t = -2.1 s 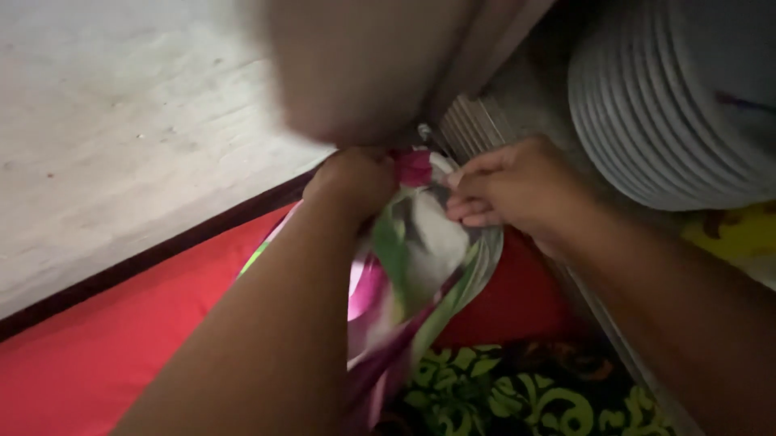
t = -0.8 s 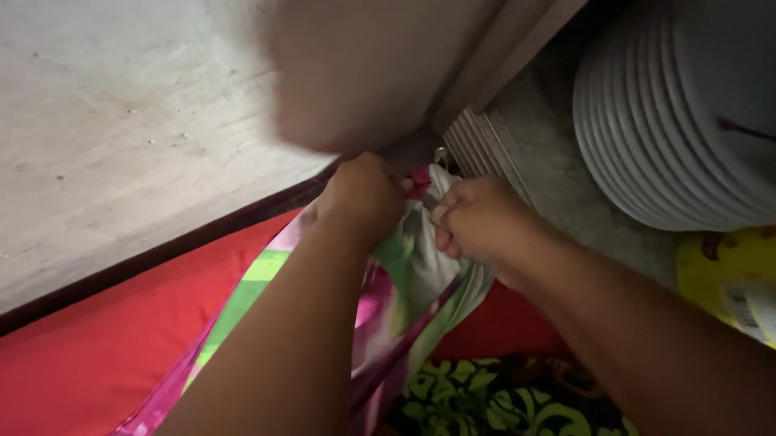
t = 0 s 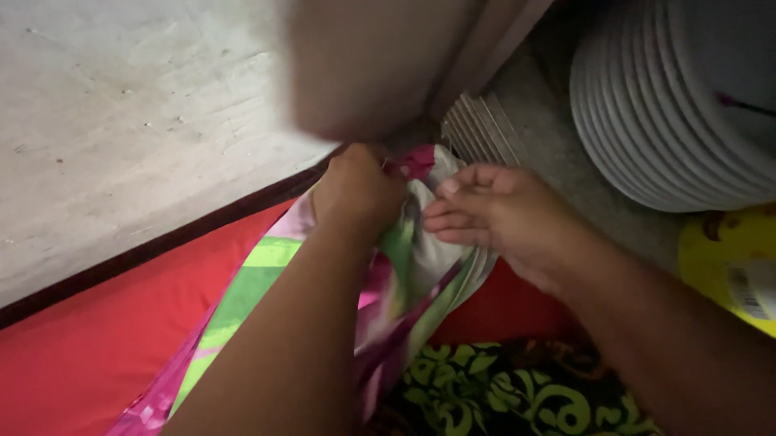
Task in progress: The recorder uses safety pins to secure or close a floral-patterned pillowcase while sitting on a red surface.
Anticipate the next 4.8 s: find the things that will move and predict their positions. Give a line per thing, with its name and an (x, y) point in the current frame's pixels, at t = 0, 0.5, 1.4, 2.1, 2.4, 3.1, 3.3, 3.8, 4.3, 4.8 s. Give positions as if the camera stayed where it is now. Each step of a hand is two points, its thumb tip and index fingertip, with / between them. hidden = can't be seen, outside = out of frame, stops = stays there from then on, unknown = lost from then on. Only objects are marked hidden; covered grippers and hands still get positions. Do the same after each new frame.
pink and green floral cloth: (398, 269) (384, 276) (381, 276) (384, 281) (393, 285) (250, 207) stops
large silver safety pin: (438, 163) (418, 155) (416, 161) (469, 169) (482, 182) (557, 125) (550, 109) (507, 67) (555, 5) outside
bunch of silver safety pins: hidden hidden hidden hidden hidden (362, 156) (391, 155) (374, 129) (414, 90) (517, 54)
left hand: (401, 173)/(389, 167) (398, 176)/(389, 163) (396, 177)/(392, 166) (400, 151)/(387, 157) (403, 174)/(387, 161) (421, 120)/(423, 123) (475, 106)/(492, 88) (471, 79)/(481, 58) (535, 7)/(526, 11) outside/(643, 6)
right hand: (447, 184)/(437, 199) (412, 193)/(411, 199) (422, 201)/(434, 210) (475, 208)/(471, 231) (487, 221)/(488, 250) (563, 182)/(536, 214) (577, 175)/(554, 217) (532, 143)/(520, 200) (565, 104)/(595, 161) (699, 53)/(752, 157)

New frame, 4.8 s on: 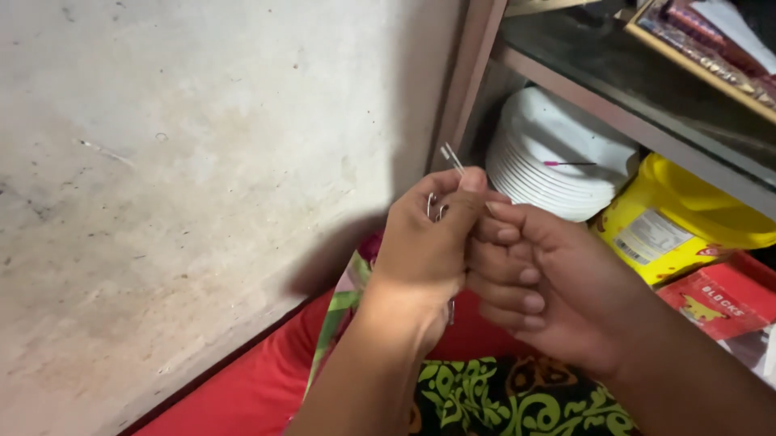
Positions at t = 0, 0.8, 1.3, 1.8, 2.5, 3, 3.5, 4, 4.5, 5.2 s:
large silver safety pin: (461, 167) (466, 172) (460, 167) (457, 171) (456, 172) (392, 203) (339, 209) hidden hidden hidden
large silver safety pin: hidden hidden hidden hidden hidden hidden (410, 227) (405, 235) (439, 242) (446, 252)
bunch of silver safety pins: (435, 210) (439, 204) (435, 199) (429, 200) (427, 201) (410, 231) (382, 237) (386, 263) (390, 290) (414, 251)
left hand: (476, 174)/(484, 182) (473, 164)/(490, 172) (472, 160)/(485, 168) (468, 165)/(482, 173) (459, 166)/(475, 164) (376, 184)/(392, 181) (339, 197)/(346, 198) (356, 231)/(365, 225) (389, 242)/(397, 245) (449, 227)/(450, 262)
right hand: (494, 205)/(514, 239) (508, 202)/(519, 231) (506, 198)/(516, 231) (501, 199)/(511, 236) (505, 195)/(509, 231) (433, 263)/(436, 246) (452, 219)/(448, 226) (447, 207)/(445, 228) (487, 210)/(482, 222) (468, 255)/(462, 244)

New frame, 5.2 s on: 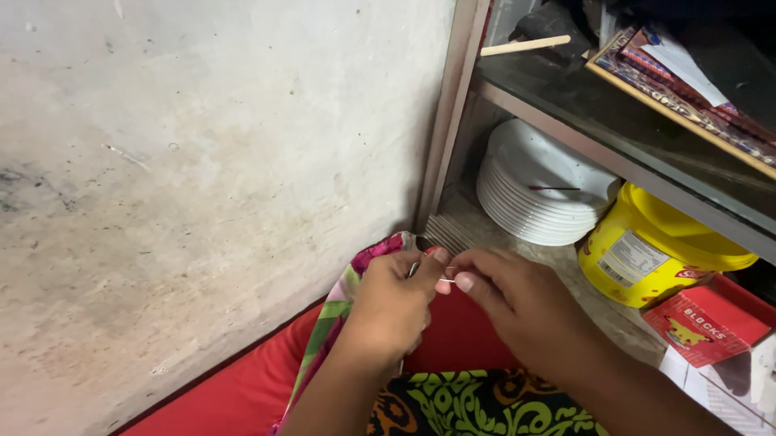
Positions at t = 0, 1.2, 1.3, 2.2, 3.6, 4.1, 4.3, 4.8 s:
pink and green floral cloth: (337, 312) (337, 312) (337, 312) (394, 355) (404, 364) (408, 352) (405, 344) (409, 352)
large silver safety pin: (441, 276) (488, 273) (490, 280) (495, 310) (528, 322) (543, 276) (569, 250) (507, 276)
bunch of silver safety pins: (410, 274) (396, 365) (386, 369) (385, 313) hidden (344, 267) (361, 256) hidden
left hand: (444, 251)/(445, 286) (406, 290)/(419, 302) (389, 298)/(403, 304) (397, 311)/(391, 316) (370, 301)/(359, 286) (354, 266)/(344, 259) (370, 254)/(360, 247) (390, 264)/(389, 264)
right hand: (462, 280)/(457, 269) (471, 283)/(483, 295) (483, 295)/(491, 304) (490, 293)/(474, 321) (486, 336)/(490, 334) (496, 288)/(498, 286) (512, 274)/(514, 264) (497, 301)/(503, 294)

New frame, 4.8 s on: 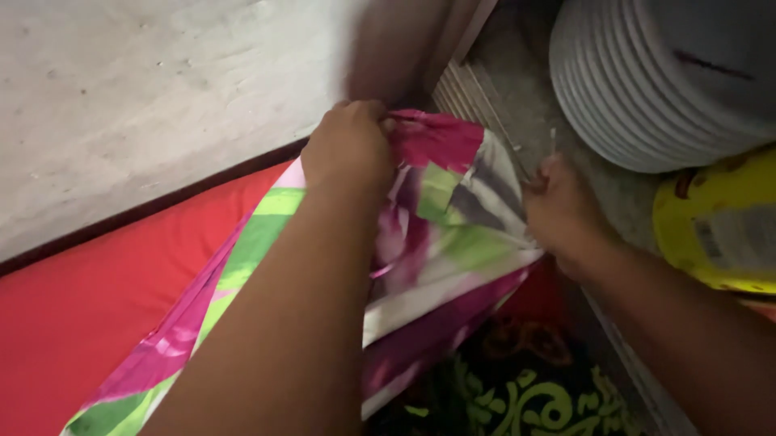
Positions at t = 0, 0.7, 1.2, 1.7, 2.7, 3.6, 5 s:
pink and green floral cloth: (418, 248) (412, 260) (418, 259) (414, 262) (434, 281) (400, 290) (403, 285)
large silver safety pin: (540, 157) (509, 169) (524, 157) (492, 155) (495, 184) (493, 202) (479, 190)
left hand: (387, 122)/(384, 122) (406, 148)/(414, 142) (388, 156)/(384, 152) (408, 162)/(388, 157) (464, 178)/(435, 155) (425, 187)/(404, 180) (434, 206)/(409, 188)
right hand: (520, 188)/(527, 180) (517, 188)/(536, 177) (503, 186)/(515, 169) (493, 170)/(502, 170) (499, 194)/(489, 201) (487, 216)/(514, 215) (463, 199)/(469, 208)

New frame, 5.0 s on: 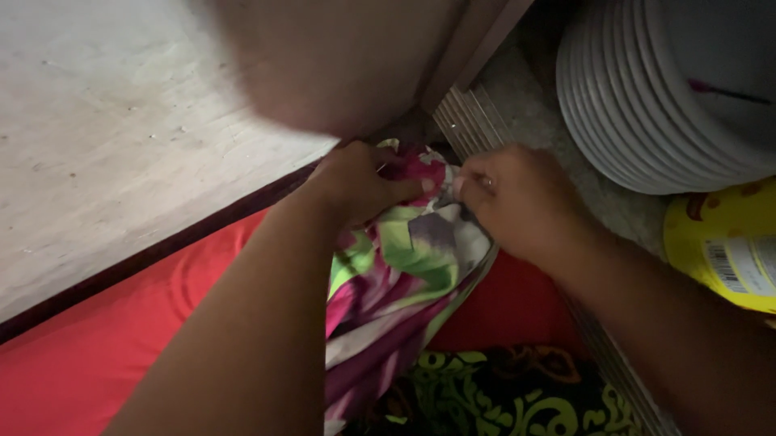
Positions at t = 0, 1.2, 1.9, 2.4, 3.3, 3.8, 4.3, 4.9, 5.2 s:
pink and green floral cloth: (394, 272) (397, 278) (398, 270) (399, 270) (404, 279) (400, 270) (386, 259) (412, 245) (410, 249)
large silver safety pin: (475, 178) hidden (488, 186) (477, 185) hidden hidden (498, 163) (529, 96) (543, 104)
bunch of silver safety pins: hidden hidden hidden hidden hidden hidden (367, 156) (407, 143) (362, 206)
left hand: (429, 193)/(403, 173) (429, 208)/(405, 178) (433, 185)/(425, 150) (432, 201)/(411, 159) (398, 176)/(388, 164) (399, 157)/(395, 153) (394, 176)/(396, 170) (468, 147)/(454, 163) (431, 147)/(418, 123)
right hand: (459, 186)/(464, 196) (463, 190)/(469, 199) (479, 187)/(482, 188) (478, 192)/(489, 196) (444, 187)/(457, 202) (450, 181)/(462, 196) (470, 173)/(493, 180) (514, 145)/(539, 130) (508, 151)/(558, 124)

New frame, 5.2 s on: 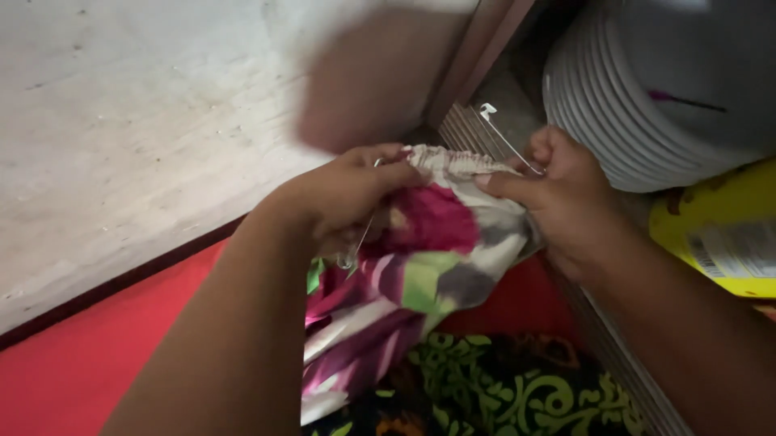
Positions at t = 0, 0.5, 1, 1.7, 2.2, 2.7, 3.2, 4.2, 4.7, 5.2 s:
pink and green floral cloth: (406, 266) (412, 250) (404, 237) (376, 254) (383, 249) (406, 248) (390, 236) (408, 256) (403, 273) (416, 279)
large silver safety pin: (512, 139) (505, 170) (519, 148) (544, 110) (500, 120) (527, 106) (485, 161) hidden hidden hidden
bunch of silver safety pins: (364, 230) (375, 233) (374, 219) (251, 235) (304, 236) (344, 241) (348, 243) (340, 240) (328, 233) hidden
left hand: (421, 177)/(411, 159) (414, 140)/(406, 175) (375, 108)/(386, 149) (374, 158)/(362, 194) (341, 114)/(358, 162) (408, 155)/(411, 169) (398, 152)/(397, 165) (405, 165)/(406, 161) (390, 166)/(395, 166) (405, 191)/(354, 129)
right hand: (487, 179)/(526, 155) (529, 143)/(518, 164) (519, 139)/(509, 155) (514, 139)/(545, 137) (473, 166)/(510, 140) (474, 167)/(508, 136) (462, 160)/(478, 171) (496, 184)/(465, 196) (502, 201)/(511, 207) (518, 213)/(529, 209)

